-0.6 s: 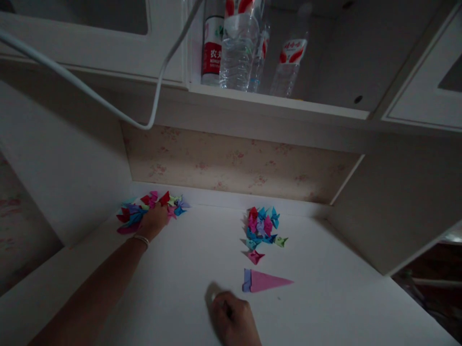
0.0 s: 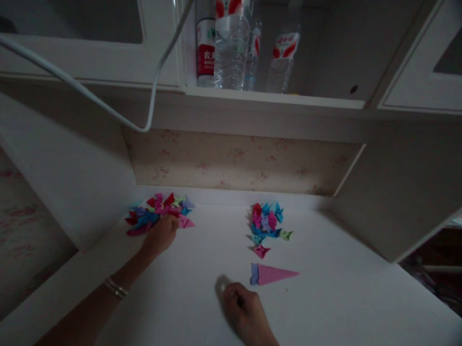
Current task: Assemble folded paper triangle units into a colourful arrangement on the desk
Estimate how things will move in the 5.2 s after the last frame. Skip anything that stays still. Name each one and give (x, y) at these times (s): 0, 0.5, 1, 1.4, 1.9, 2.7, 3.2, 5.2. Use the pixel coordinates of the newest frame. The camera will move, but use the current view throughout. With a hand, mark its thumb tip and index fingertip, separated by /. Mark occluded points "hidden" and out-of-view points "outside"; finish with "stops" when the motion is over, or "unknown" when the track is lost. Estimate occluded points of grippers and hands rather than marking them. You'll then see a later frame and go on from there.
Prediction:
small pink folded paper unit: (185, 222) (224, 302) (223, 305) (227, 302) (250, 234) (277, 223) stops
left hand: (177, 222)/(177, 226) (217, 292)/(218, 291) (218, 293)/(217, 289) (225, 291)/(226, 289) (252, 233)/(248, 236) (285, 217)/(282, 214) (283, 217)/(280, 214) (202, 274)/(192, 281)
right hand: (227, 291)/(225, 300) (243, 283)/(227, 282) (229, 295)/(223, 304) (234, 292)/(227, 299) (252, 267)/(236, 269) unknown

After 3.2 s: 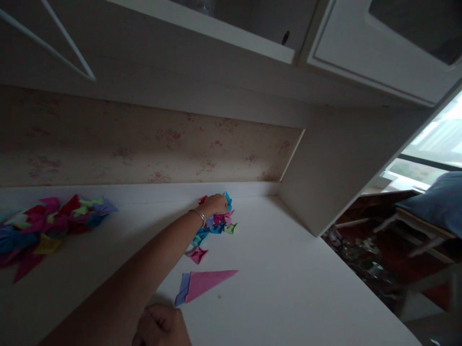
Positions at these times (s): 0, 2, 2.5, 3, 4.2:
yellow folded paper unit: (48, 245) (48, 245) (48, 245) (43, 244) (97, 312)
left hand: (228, 210)/(226, 206) (81, 324)/outside unknown
right hand: (137, 314)/(130, 344) (82, 272)/(79, 281) (34, 253)/(45, 251) (35, 246)/(37, 250) (97, 308)/(100, 314)

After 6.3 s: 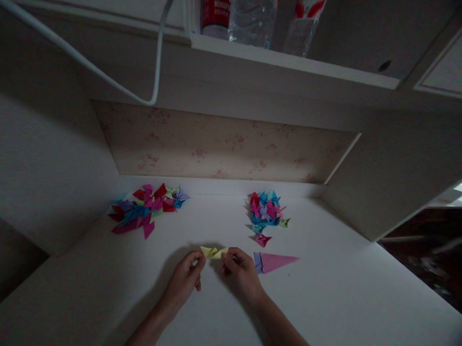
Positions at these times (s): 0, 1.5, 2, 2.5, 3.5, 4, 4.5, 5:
yellow folded paper unit: (214, 253) hidden (297, 224) stops
red folded paper unit: (168, 206) (168, 206) (168, 206) (168, 209) (167, 217) (216, 242) (255, 243) (276, 229)
left hand: (207, 256)/(207, 257) (209, 259)/(209, 266) (190, 248)/(192, 251) (173, 213)/(175, 206) (165, 221)/(165, 223) (212, 252)/(208, 250) (250, 242)/(254, 244) (272, 224)/(275, 226)

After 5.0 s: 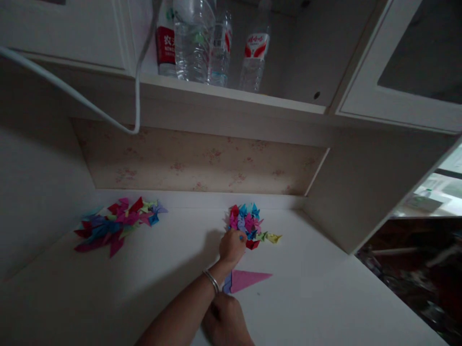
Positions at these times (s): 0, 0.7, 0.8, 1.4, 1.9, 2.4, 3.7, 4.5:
blue folded paper unit: (154, 219) (154, 219) (154, 219) (154, 219) (153, 220) (152, 227) (253, 250) (260, 246)
left hand: (243, 239)/(247, 240) (237, 249)/(239, 248) (224, 260)/(224, 261) (156, 296)/(139, 310) (154, 290)/(139, 305) (154, 288)/(140, 303) (151, 286)/(134, 302) unknown
right hand: (210, 310)/(204, 315) (208, 310)/(201, 318) (206, 310)/(198, 318) (170, 287)/(162, 293) (147, 229)/(154, 225) (154, 229)/(152, 229) (261, 250)/(256, 249) (268, 247)/(264, 245)

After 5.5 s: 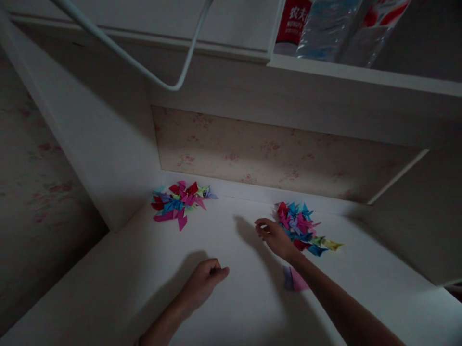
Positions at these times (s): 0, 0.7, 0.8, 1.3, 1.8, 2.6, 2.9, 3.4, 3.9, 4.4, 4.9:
long pink paper triangle: (197, 202) (202, 200) (202, 200) (210, 198) (229, 259) (230, 271) (272, 276) (315, 281) stops
left hand: (229, 269)/(217, 278) (227, 265)/(216, 274) (227, 265)/(216, 275) (225, 262)/(213, 271) (216, 251)/(218, 255) (223, 260)/(223, 262) (223, 259)/(222, 261) (224, 262)/(222, 265) (225, 262)/(222, 266) (225, 262)/(223, 264) (225, 264)/(223, 269)
right hand: (259, 227)/(255, 225) (203, 208)/(200, 203) (204, 206)/(204, 202) (225, 196)/(219, 193) (256, 266)/(254, 263) (251, 273)/(250, 274) (295, 277)/(291, 280) (342, 279)/(335, 279) (331, 278)/(324, 277) (329, 278)/(323, 277) (341, 307)/(335, 302)

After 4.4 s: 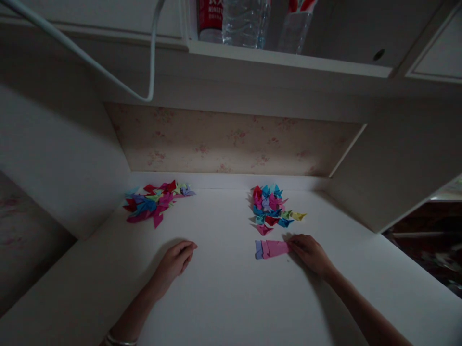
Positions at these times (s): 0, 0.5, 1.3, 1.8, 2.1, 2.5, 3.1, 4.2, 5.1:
magenta folded paper unit: (165, 202) (165, 202) (165, 202) (196, 224) (223, 243) (254, 263) (266, 250) (286, 230) (283, 229)
left hand: (196, 246)/(197, 249) (196, 248)/(196, 253) (163, 208)/(160, 205) unknown
right hand: (291, 243)/(288, 244) (296, 263)/(294, 261) (248, 271)/(247, 282) (249, 269)/(248, 280) (252, 266)/(247, 264) (263, 263)/(257, 261) (275, 251)/(270, 248) (260, 259)/(255, 260) (257, 263)/(253, 268)

